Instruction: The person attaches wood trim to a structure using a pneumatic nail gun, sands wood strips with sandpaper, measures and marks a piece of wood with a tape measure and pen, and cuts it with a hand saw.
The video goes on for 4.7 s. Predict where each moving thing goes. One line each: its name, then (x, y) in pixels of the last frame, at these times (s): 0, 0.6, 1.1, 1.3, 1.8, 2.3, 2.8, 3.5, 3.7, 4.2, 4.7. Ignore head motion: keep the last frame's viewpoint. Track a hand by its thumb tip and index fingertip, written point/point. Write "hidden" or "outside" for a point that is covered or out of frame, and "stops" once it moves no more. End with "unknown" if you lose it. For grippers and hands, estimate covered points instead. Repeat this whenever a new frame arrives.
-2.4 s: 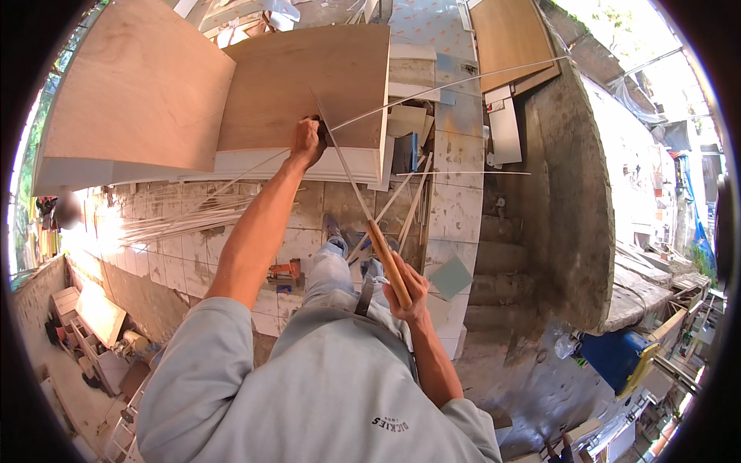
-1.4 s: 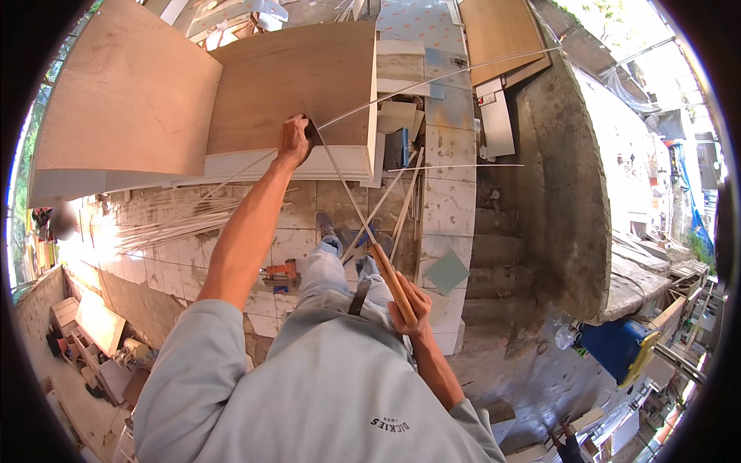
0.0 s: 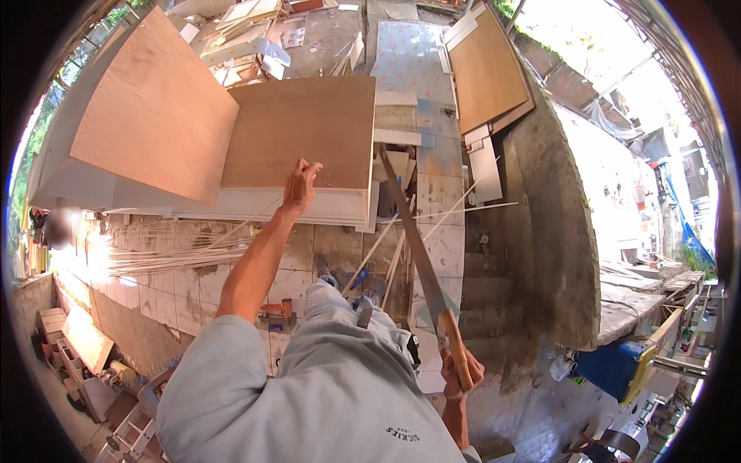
hand saw with wooden handle: (426, 272) (341, 142) (331, 133) (332, 125) (341, 136) stops
thin wood trim strip: (249, 220) (196, 262) (221, 285) (204, 283) (189, 263) (180, 270) (218, 301) (233, 258) (228, 239) (248, 206) (273, 175)
left hand: (313, 174)/(320, 167) (298, 244)/(305, 236) (291, 278)/(304, 260) (293, 274)/(300, 256) (249, 259)/(252, 246) (233, 275)/(233, 257) (190, 301)/(196, 294) (174, 245)/(178, 238) (176, 233)/(178, 230) (189, 211)/(191, 205) (181, 187)/(184, 180)
right hand: (444, 364)/(451, 344) (341, 199)/(343, 167) (335, 189)/(333, 159) (350, 190)/(344, 161) (309, 233)/(314, 211) (238, 276)/(238, 266) (315, 353)/(310, 344) (287, 268)/(285, 264) (282, 245)/(282, 242) (320, 210)/(316, 205) (345, 184)/(342, 178)

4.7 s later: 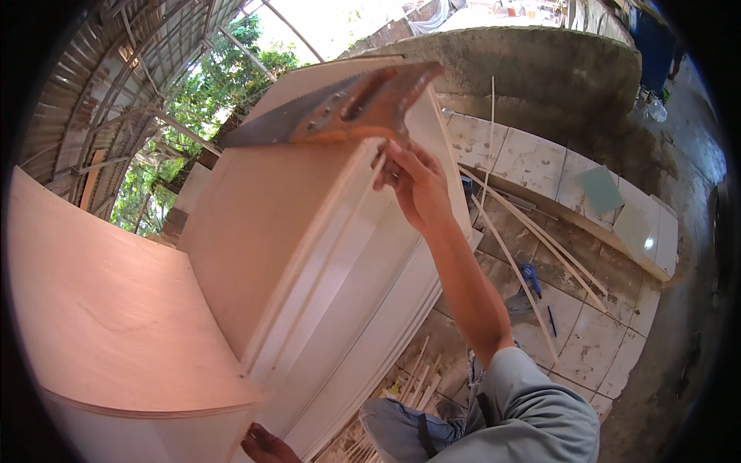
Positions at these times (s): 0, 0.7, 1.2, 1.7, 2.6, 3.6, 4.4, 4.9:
thin wood trim strip: (315, 284) (291, 263) (286, 261) (290, 249) (292, 247) (296, 232) (295, 226) (294, 223)
left hand: (244, 434)/(240, 425) (224, 426)/(219, 409) (226, 413)/(221, 397) (219, 410)/(213, 391) (275, 308)/(270, 283) (304, 239)/(312, 221) (337, 181)/(347, 175) (364, 146)/(370, 141)
right hand: (397, 144)/(386, 150) (403, 99)/(391, 99) (400, 98)/(391, 96) (402, 99)/(392, 98) (401, 97)/(391, 93) (419, 71)/(410, 65) (414, 69)/(405, 61) (416, 67)/(407, 59)

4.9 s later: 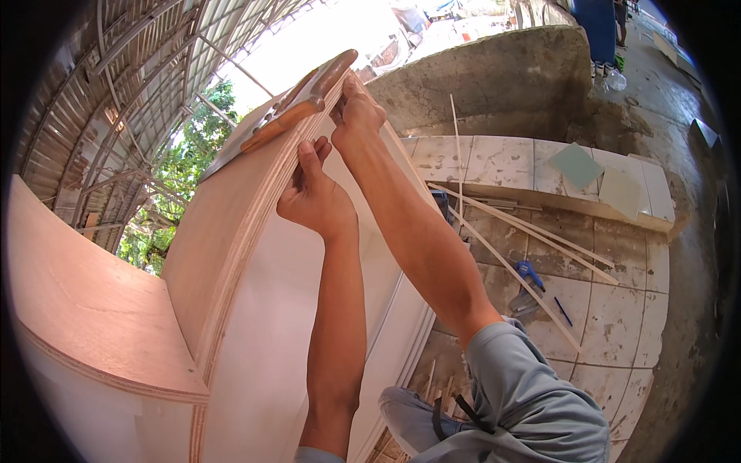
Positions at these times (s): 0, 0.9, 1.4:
thin wood trim strip: (255, 237) (239, 211) (239, 205)
left hand: (301, 143)/(312, 144) (288, 142)/(296, 142) (287, 138)/(286, 139)
right hand: (349, 78)/(342, 75) (523, 300)/(517, 308) (531, 427)/(542, 424)

